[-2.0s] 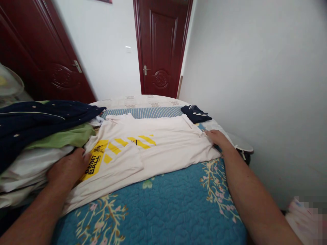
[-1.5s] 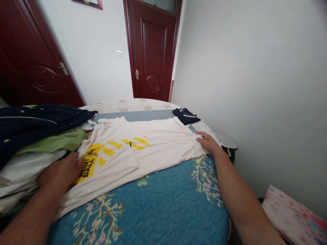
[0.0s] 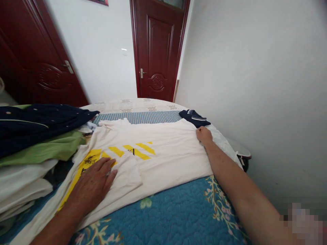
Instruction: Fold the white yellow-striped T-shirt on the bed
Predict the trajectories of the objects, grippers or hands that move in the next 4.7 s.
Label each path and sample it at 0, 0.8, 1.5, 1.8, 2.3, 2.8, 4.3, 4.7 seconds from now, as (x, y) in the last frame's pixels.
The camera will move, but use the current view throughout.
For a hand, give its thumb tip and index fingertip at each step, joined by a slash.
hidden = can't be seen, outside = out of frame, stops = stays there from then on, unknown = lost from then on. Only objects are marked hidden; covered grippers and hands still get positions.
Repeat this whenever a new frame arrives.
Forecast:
white T-shirt with yellow stripes: (151, 155) (152, 155) (152, 155) (152, 155) (152, 155) (153, 154) (159, 153) (159, 154)
left hand: (116, 171)/(115, 161) (115, 171)/(115, 161) (115, 171)/(115, 161) (115, 171)/(115, 161) (115, 171)/(115, 162) (115, 171)/(116, 161) (117, 170)/(107, 159) (81, 156)/(80, 159)
right hand: (198, 129)/(197, 130) (188, 134)/(185, 133) (195, 128)/(195, 129) (194, 129)/(192, 128) (202, 130)/(199, 129) (192, 137)/(193, 138) (182, 149)/(180, 142) (181, 150)/(180, 143)

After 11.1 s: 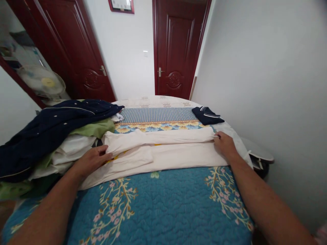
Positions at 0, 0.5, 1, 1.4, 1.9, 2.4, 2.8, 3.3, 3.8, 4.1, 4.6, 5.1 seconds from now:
left hand: (114, 156)/(106, 159) (116, 154)/(108, 159) (114, 155)/(113, 155) (114, 159)/(112, 162) (115, 169)/(123, 167) (115, 161)/(120, 156) (107, 151)/(114, 149) (120, 146)/(118, 142) (119, 147)/(121, 148) (119, 146)/(121, 147) (123, 164)/(123, 164) (116, 155)/(120, 156)

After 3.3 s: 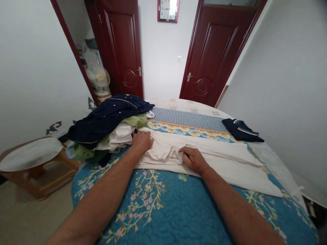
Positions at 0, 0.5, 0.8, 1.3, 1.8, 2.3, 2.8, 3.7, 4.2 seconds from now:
left hand: (152, 139)/(150, 135) (152, 140)/(152, 141) (153, 139)/(154, 140) (157, 156)/(156, 156) (152, 146)/(154, 148) (151, 145)/(151, 145) (154, 144)/(148, 150) (166, 149)/(161, 152) unknown
right hand: (184, 156)/(178, 153) (181, 154)/(182, 157) (182, 159)/(185, 161) (187, 149)/(186, 152) (192, 148)/(188, 139) (192, 150)/(189, 147) (225, 156)/(223, 156) (258, 164)/(254, 161) (263, 164)/(259, 160)

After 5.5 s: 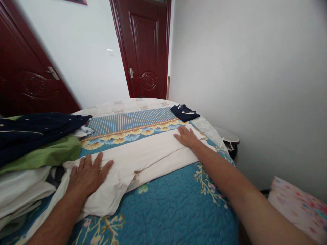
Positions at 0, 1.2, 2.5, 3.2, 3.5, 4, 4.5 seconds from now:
white T-shirt with yellow stripes: (147, 156) (147, 156) (148, 160) (145, 166) stops
left hand: (109, 164)/(100, 155) (121, 168)/(113, 155) (115, 214)/(117, 186) (95, 186)/(94, 194) (100, 179)/(102, 177) (99, 194)/(97, 191) (88, 197)/(101, 169)
right hand: (174, 135)/(177, 128) (134, 168)/(134, 155) (204, 142)/(207, 143) (174, 156)/(170, 152) (128, 197)/(114, 191) (134, 177)/(131, 175) (135, 172)/(133, 170)

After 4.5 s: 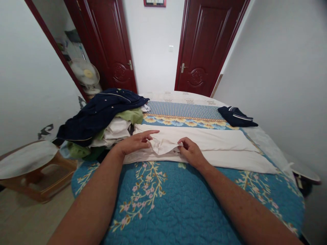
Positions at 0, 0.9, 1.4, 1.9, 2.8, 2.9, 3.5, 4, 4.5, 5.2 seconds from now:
left hand: (151, 146)/(158, 134) (165, 144)/(158, 143) (150, 140)/(150, 140) (152, 131)/(153, 127) (150, 130)/(152, 129) (152, 133)/(153, 128) (148, 135)/(151, 127) (146, 140)/(155, 133) (147, 137)/(153, 126) (151, 131)/(155, 127)
right hand: (179, 147)/(178, 145) (180, 151)/(177, 148) (181, 148)/(180, 146) (177, 148)/(175, 143) (179, 140)/(177, 134) (179, 140)/(177, 133) (180, 140)/(177, 134) (180, 145)/(176, 140) (179, 145)/(175, 144) (173, 152)/(171, 152)

